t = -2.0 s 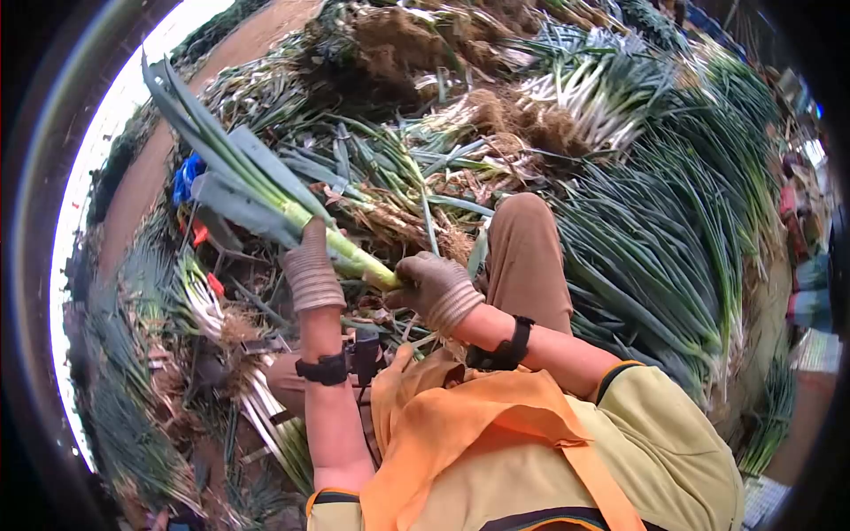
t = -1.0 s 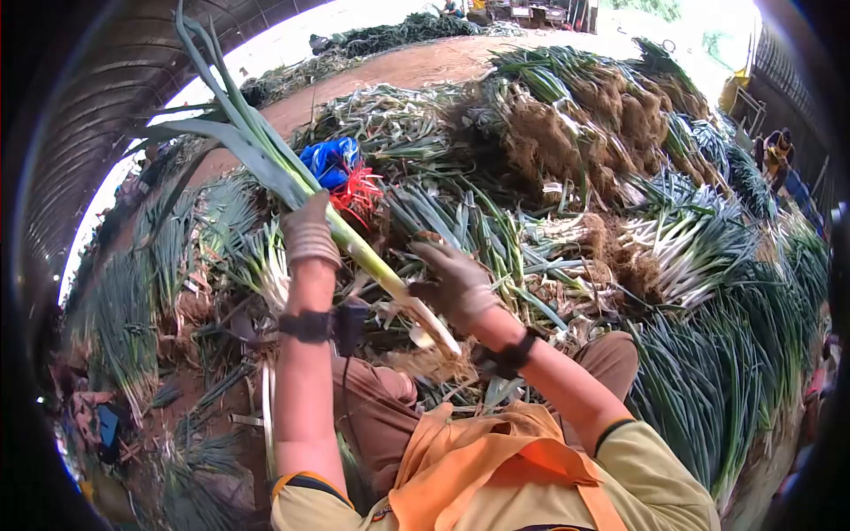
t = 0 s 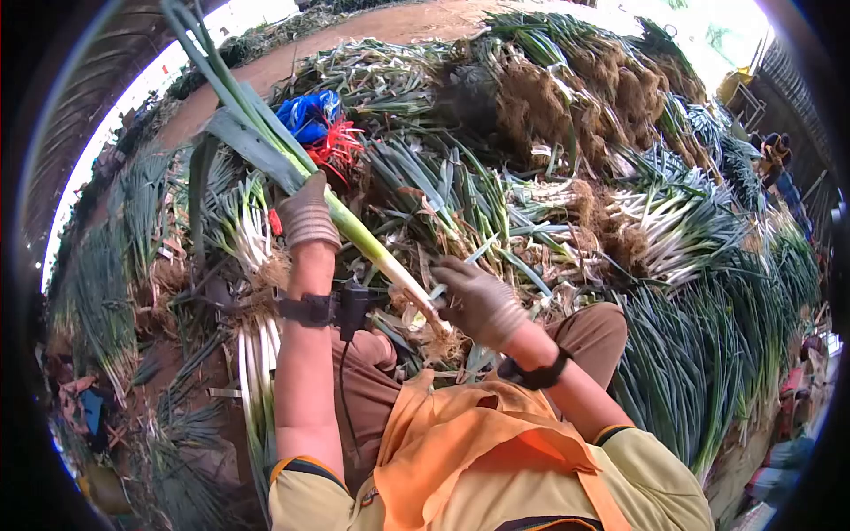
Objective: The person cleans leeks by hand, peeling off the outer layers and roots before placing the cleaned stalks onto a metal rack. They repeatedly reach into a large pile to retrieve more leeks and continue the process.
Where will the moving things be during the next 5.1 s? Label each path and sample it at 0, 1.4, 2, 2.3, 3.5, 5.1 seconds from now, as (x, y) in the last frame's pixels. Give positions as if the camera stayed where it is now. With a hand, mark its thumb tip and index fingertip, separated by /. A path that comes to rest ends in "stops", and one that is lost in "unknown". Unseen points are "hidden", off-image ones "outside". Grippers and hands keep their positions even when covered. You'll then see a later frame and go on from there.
large leek with curved white stalk: (329, 206) (281, 252) (265, 240) (267, 264) (280, 277) (385, 242)
left hand: (318, 171)/(309, 181) (237, 233)/(245, 222) (218, 217)/(231, 191) (236, 233)/(243, 233) (240, 273)/(250, 229) (416, 283)/(413, 289)
right hand: (442, 302)/(433, 275) (550, 334)/(548, 322) (492, 373)/(481, 364) (517, 393)/(515, 389) (432, 369)/(410, 342) (469, 364)/(469, 344)

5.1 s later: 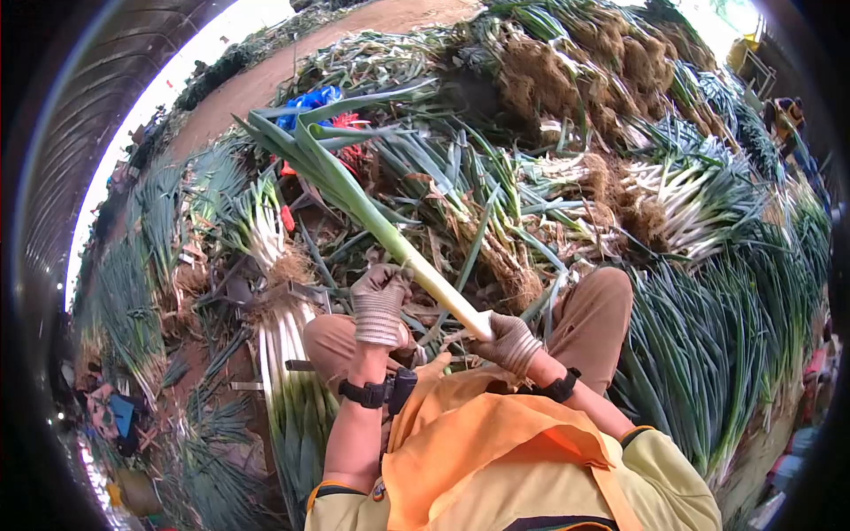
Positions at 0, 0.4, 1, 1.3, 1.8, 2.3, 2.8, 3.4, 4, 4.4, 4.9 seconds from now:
large leek with curved white stalk: (379, 228) (376, 238) (346, 307) (347, 290) (332, 318) (299, 310) (137, 420) (299, 410) (285, 412) (255, 410) (266, 398)
left hand: (409, 267)/(407, 273) (483, 378)/(509, 342) (342, 314)/(330, 304) (342, 303)/(327, 296) (330, 333)/(317, 320) (292, 324)/(285, 311) (149, 433)/(133, 428) (304, 423)/(288, 420) (291, 420)/(279, 420) (261, 416)/(252, 414) (272, 408)/(261, 409)
right hand: (471, 347)/(472, 326) (485, 313)/(471, 312) (528, 198)/(524, 200) (415, 262)/(394, 230) (551, 180)/(552, 176) (473, 209)/(473, 201) (526, 260)/(533, 253) (533, 278)/(535, 282) (470, 319)/(467, 315) (449, 308)/(447, 305) (497, 319)/(494, 321)

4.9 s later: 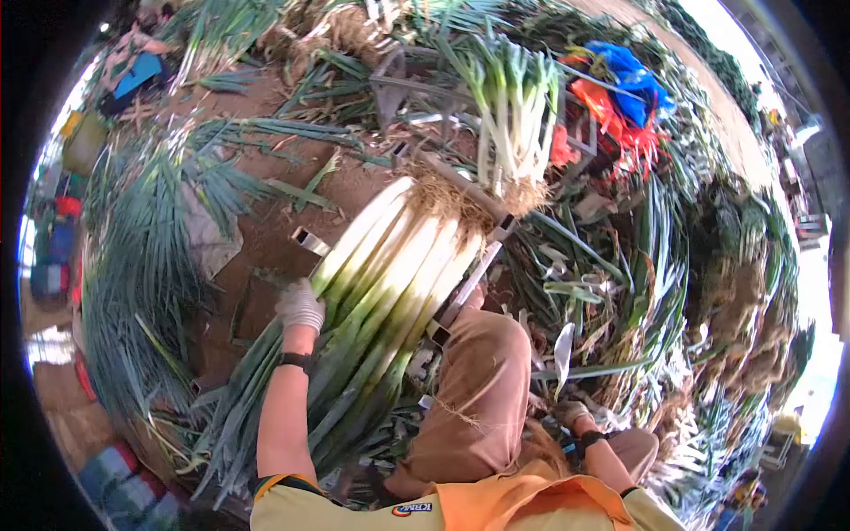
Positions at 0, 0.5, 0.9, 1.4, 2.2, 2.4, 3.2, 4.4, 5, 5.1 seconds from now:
large leek with curved white stalk: (323, 276) (317, 257) stops
slender leek with short leaves: hidden hidden (631, 345) (636, 345) (653, 414) (695, 424) (638, 395) (628, 399) (639, 381) (648, 380)
left hand: (321, 299)/(305, 283) (305, 286)/(297, 275) (415, 234)/(403, 217) (596, 414)/(597, 411) (672, 399)/(669, 403) (722, 436)/(721, 430) (628, 376)/(625, 385) (627, 429)/(627, 431) (656, 383)/(650, 384) (669, 392)/(665, 390)
right hand: (558, 415)/(553, 411) (559, 413)/(561, 412) (619, 391)/(617, 390) (606, 401)/(604, 402) (577, 508)/(582, 497) (613, 504)/(623, 488) (605, 499)/(598, 502) (581, 470)/(579, 464) (599, 475)/(604, 471) (601, 472)/(607, 468)

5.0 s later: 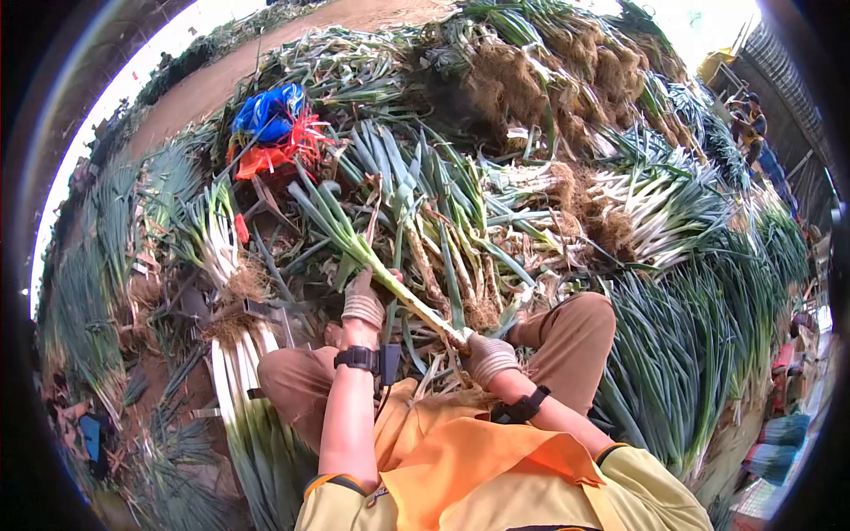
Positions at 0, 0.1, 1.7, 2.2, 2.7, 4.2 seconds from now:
slender leek with short leaves: (379, 271) (379, 262) (309, 269) (264, 242) (248, 202) (233, 261)
left hand: (368, 261)/(381, 263) (367, 256)/(380, 253) (305, 249)/(322, 231) (247, 190)/(243, 198) (208, 162)/(215, 161) (205, 232)/(208, 247)
right hand: (460, 354)/(468, 344) (460, 349)/(467, 339) (418, 334)/(403, 334) (438, 350)/(425, 331) (436, 271)/(422, 243) (549, 381)/(539, 368)

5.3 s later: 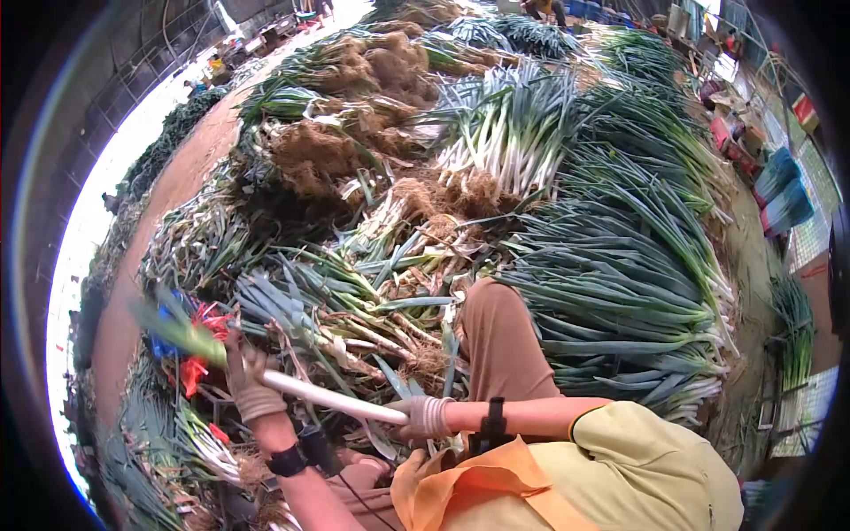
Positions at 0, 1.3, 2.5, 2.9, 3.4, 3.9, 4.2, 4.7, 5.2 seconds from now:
thick leek with straight white stalk: (319, 348) (314, 347) (326, 379) (305, 367) (337, 392) (303, 395) (326, 404) (307, 399) (251, 408)
left hand: (224, 349)/(236, 341) (348, 396)/(354, 393) (335, 385)/(347, 383) (373, 414)/(377, 413) (340, 383)/(349, 390) (377, 417)/(376, 416) (343, 399)/(342, 400) (314, 394)/(316, 396) (219, 390)/(226, 396)
right hand: (396, 438)/(374, 412) (357, 385)/(363, 384) (408, 435)/(408, 421) (386, 398)/(384, 383) (415, 425)/(410, 408) (385, 425)/(380, 403) (403, 429)/(395, 412) (390, 415)/(383, 403) (451, 436)/(438, 426)

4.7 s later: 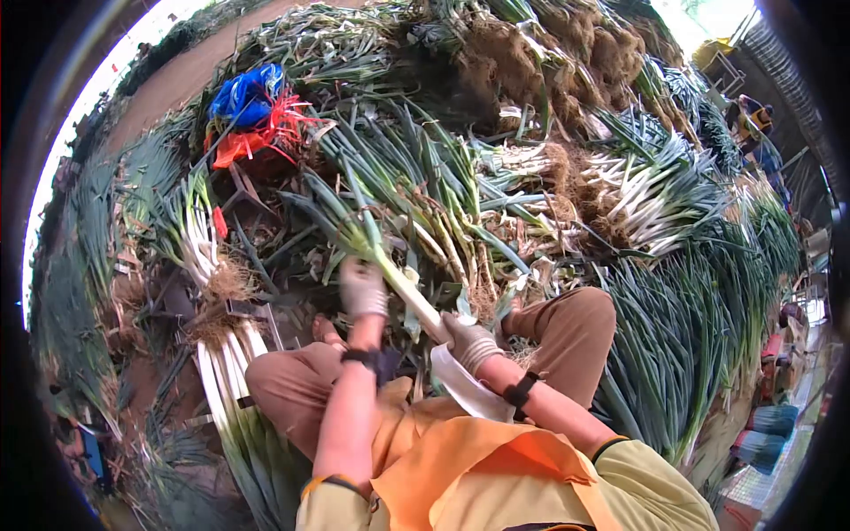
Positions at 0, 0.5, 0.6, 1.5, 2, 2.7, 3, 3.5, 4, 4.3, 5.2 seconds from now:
thick leek with straight white stalk: (385, 265) (296, 226) (298, 220) (358, 268) (294, 299) (316, 275) (336, 270) (355, 299) (338, 290) (310, 287) (296, 341)
left hand: (384, 263)/(381, 265) (280, 182)/(282, 194) (281, 176)/(284, 188) (332, 236)/(361, 221) (261, 251)/(278, 265) (300, 237)/(296, 244) (302, 241)/(317, 229) (343, 249)/(336, 258) (318, 234)/(313, 240) (275, 238)/(279, 237) (255, 308)/(278, 281)
right hand: (442, 338)/(441, 321) (513, 405)/(504, 388) (518, 355)/(507, 340) (455, 344)/(457, 329) (424, 380)/(424, 383) (482, 384)/(470, 332) (492, 392)/(468, 368) (468, 401)/(468, 390) (496, 406)/(488, 392) (517, 419)/(515, 415) (458, 410)/(457, 409)

